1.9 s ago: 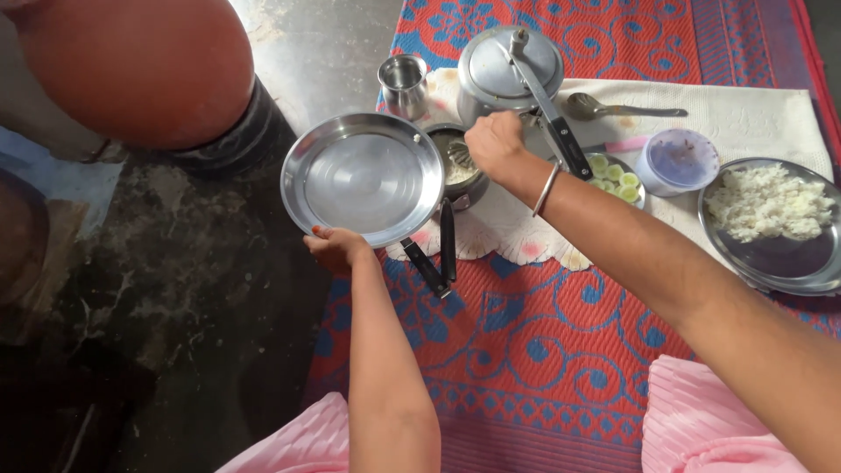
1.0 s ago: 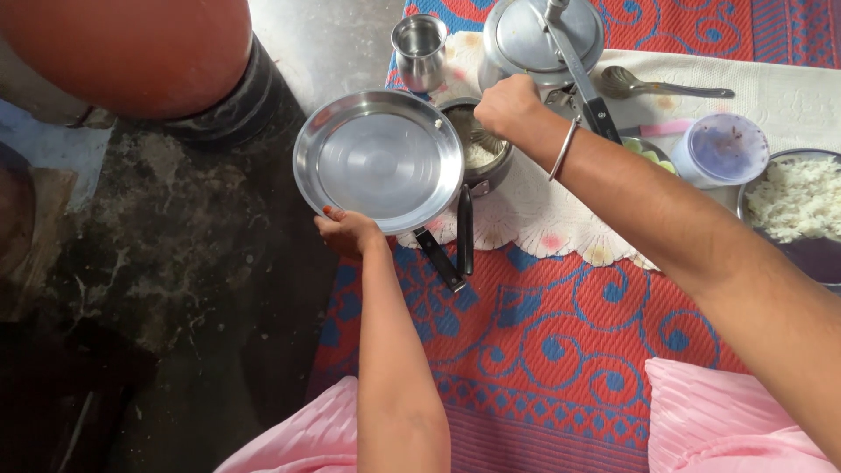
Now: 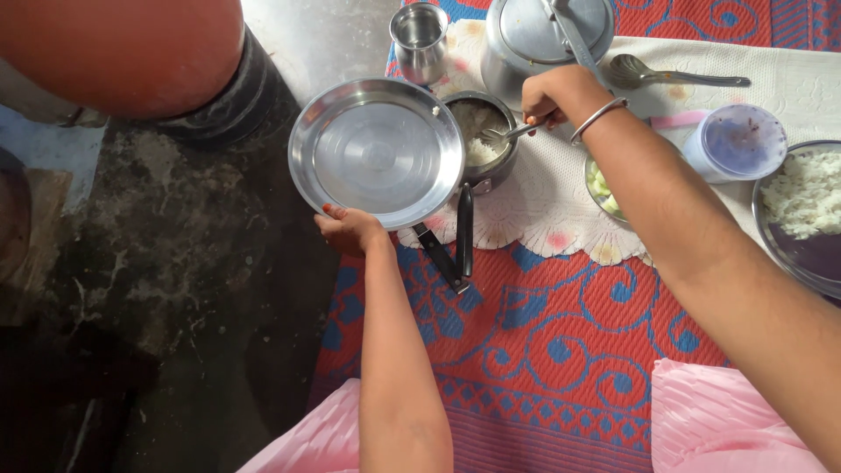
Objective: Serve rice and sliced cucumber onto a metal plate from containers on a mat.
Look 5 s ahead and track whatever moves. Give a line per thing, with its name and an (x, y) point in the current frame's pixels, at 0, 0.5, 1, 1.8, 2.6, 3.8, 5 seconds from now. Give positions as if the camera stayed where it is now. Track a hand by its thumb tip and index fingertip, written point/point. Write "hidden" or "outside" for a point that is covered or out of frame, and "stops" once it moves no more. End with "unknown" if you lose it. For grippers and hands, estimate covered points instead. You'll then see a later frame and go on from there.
round steel plate: (376, 154) (381, 154) (384, 153) (356, 151) (437, 137) (438, 144) (436, 136)
slotted steel serving spoon: (510, 134) (513, 143) (506, 156) (518, 136) (508, 111) (490, 92) (469, 107)
left hand: (325, 206)/(340, 211) (331, 206)/(346, 212) (333, 207)/(344, 212) (322, 218)/(314, 226) (392, 190)/(383, 192) (401, 201)/(383, 206) (403, 191)/(387, 197)
right hand: (532, 120)/(534, 134) (535, 134)/(533, 149) (522, 153)/(527, 168) (543, 137)/(544, 154) (534, 116)/(535, 133) (542, 101)/(515, 93) (499, 125)/(490, 124)

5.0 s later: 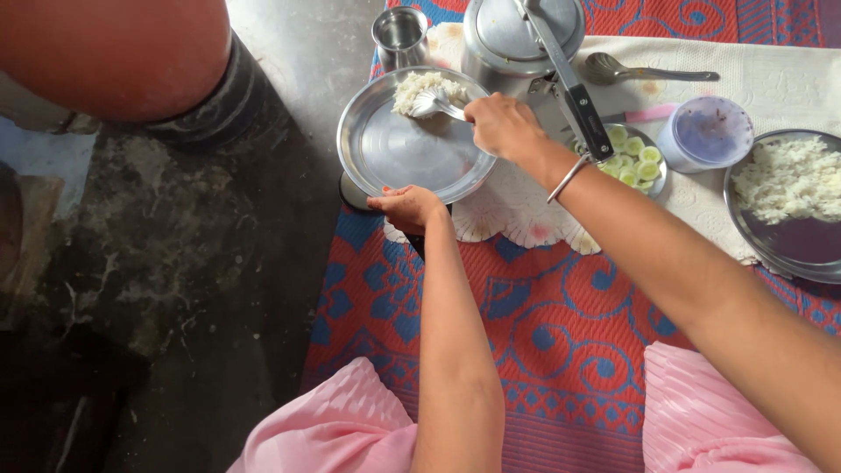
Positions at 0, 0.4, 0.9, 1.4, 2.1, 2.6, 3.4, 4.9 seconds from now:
slotted steel serving spoon: (448, 109) (459, 101) (464, 107) (454, 111) (460, 118) (450, 76) (468, 80) (449, 97)
left hand: (387, 192)/(371, 199) (385, 192)/(371, 200) (387, 189)/(373, 196) (387, 187)/(373, 195) (388, 185)/(374, 192) (370, 174)/(385, 186) (380, 185)/(385, 186) (370, 172)/(387, 181)
right hand: (477, 126)/(469, 125) (480, 117)/(475, 109) (488, 120)/(486, 125) (482, 127)/(478, 119) (486, 133)/(479, 124) (484, 100)/(471, 94) (507, 102)/(484, 92) (492, 99)/(459, 97)

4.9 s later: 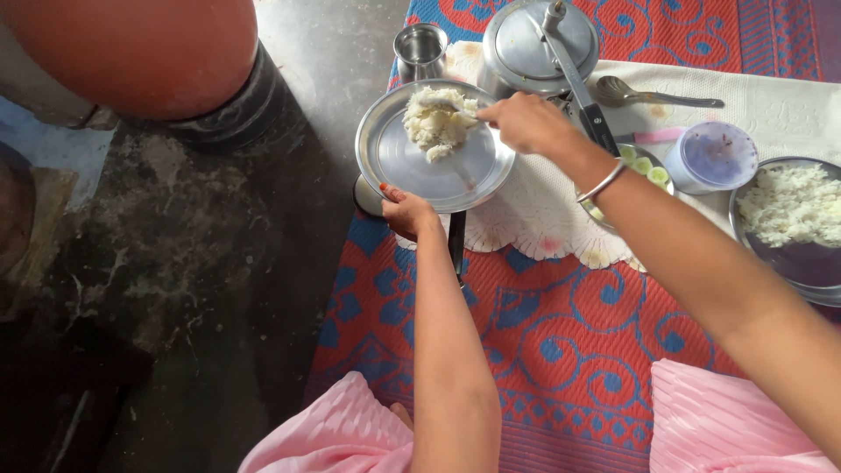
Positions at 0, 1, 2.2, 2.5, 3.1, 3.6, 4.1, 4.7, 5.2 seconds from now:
round steel plate: (435, 146) (423, 157) (373, 185) (368, 181) (373, 180) (379, 179) (368, 176) (420, 157) (429, 145)
slotted steel serving spoon: (467, 116) (521, 98) (471, 145) (465, 152) (471, 154) (486, 158) (510, 154) (505, 130) (489, 123)
left hand: (382, 185)/(398, 194) (364, 192)/(393, 211) (303, 221)/(333, 231) (296, 219)/(327, 226) (303, 217)/(333, 224) (310, 215)/(346, 228) (305, 220)/(342, 229) (365, 192)/(396, 208) (386, 189)/(412, 201)
right hand: (510, 120)/(476, 116) (551, 113)/(535, 106) (490, 142)/(492, 139) (486, 153)/(484, 151) (486, 158)/(481, 167) (500, 161)/(500, 174) (529, 159)/(528, 172) (528, 141)/(526, 154) (533, 141)/(511, 131)

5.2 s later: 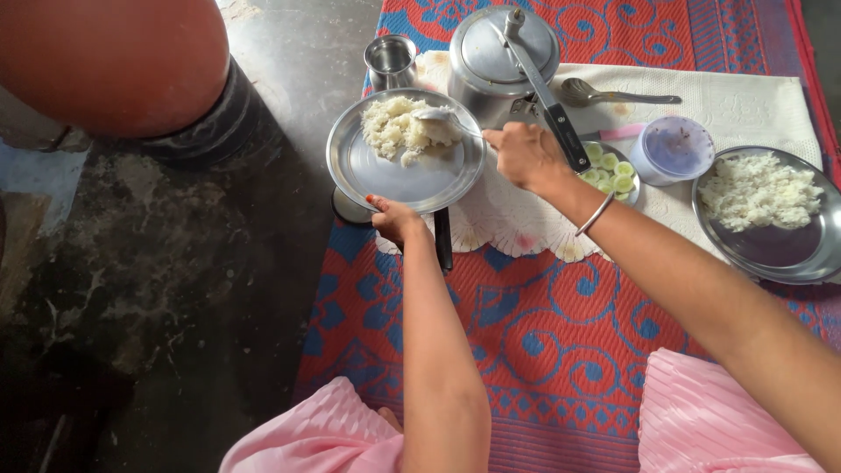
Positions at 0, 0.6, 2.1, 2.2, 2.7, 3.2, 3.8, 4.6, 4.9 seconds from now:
slotted steel serving spoon: (460, 126) (468, 117) (444, 139) (448, 135) (458, 123) (461, 122) (468, 119) (457, 128) (471, 133)
left hand: (365, 197)/(393, 207) (363, 194)/(394, 207) (364, 194)/(396, 204) (362, 193)/(396, 206) (367, 193)/(406, 208) stops
right hand: (503, 142)/(482, 133) (507, 129)/(499, 125) (475, 150)/(476, 157) (482, 144)/(479, 150) (489, 134)/(488, 141) (494, 131)/(489, 140) (487, 122)/(484, 130) (490, 123)/(485, 134) (507, 129)/(502, 141)

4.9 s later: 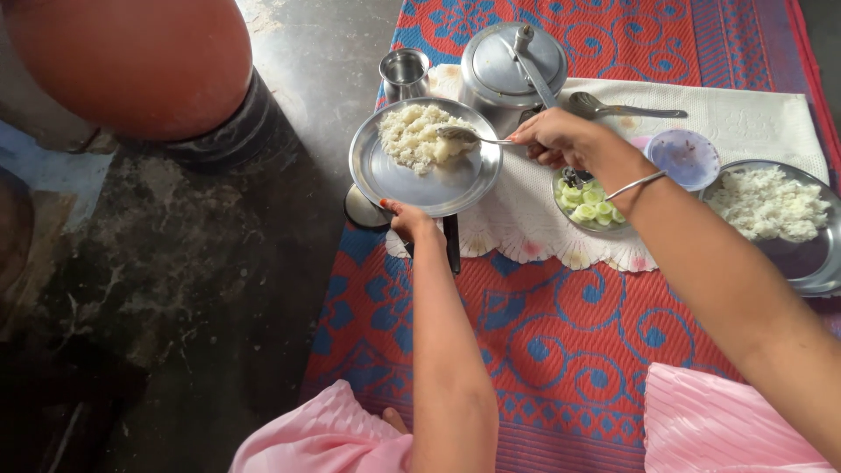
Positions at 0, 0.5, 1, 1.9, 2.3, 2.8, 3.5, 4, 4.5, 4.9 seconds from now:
slotted steel serving spoon: (478, 138) (470, 133) (466, 128) (450, 127) (431, 139) (481, 126) (485, 130) (496, 123) (489, 130) (461, 152)
right hand: (513, 134)/(508, 145) (505, 132)/(500, 141) (498, 126)/(494, 137) (474, 140)/(475, 136) (457, 153)/(455, 151) (515, 137)/(507, 143) (523, 133)/(515, 137) (531, 125)/(526, 124) (529, 133)/(517, 130) (500, 154)/(492, 151)

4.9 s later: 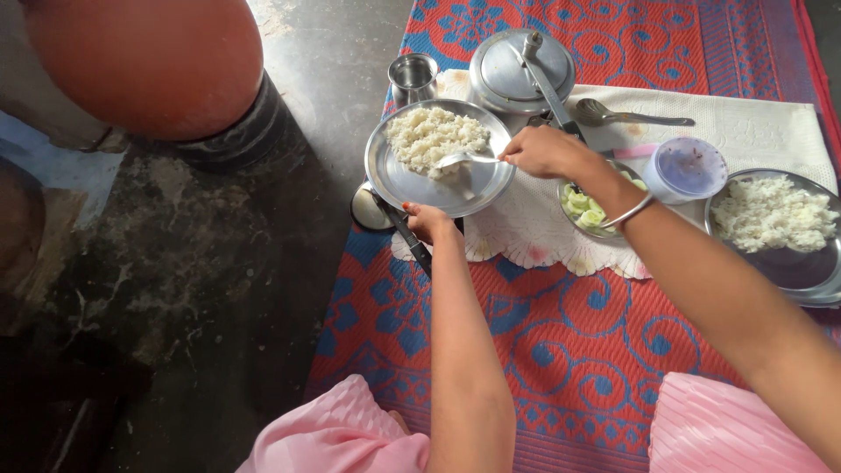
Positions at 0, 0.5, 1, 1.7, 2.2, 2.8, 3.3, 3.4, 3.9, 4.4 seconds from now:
round steel plate: (440, 159) (441, 158) (442, 157) (439, 157) (442, 157) (411, 160) (368, 165) (369, 164) (365, 166) (372, 162)
slotted steel serving spoon: (470, 158) (460, 150) (455, 154) (477, 148) (433, 146) (505, 107) (491, 151) (485, 153) (464, 167) (457, 177)
left hand: (404, 205)/(423, 210) (401, 201)/(423, 208) (399, 205)/(421, 209) (403, 205)/(421, 209) (399, 192)/(418, 197) (376, 199)/(389, 207) (336, 205)/(351, 209) stops
right hand: (509, 160)/(501, 157) (494, 156)/(488, 152) (498, 156)/(487, 161) (518, 149)/(504, 154) (472, 153)/(458, 153) (538, 125)/(524, 124) (519, 165)/(514, 172) (510, 172)/(512, 180) (482, 165)/(481, 169) (468, 176)/(467, 181)

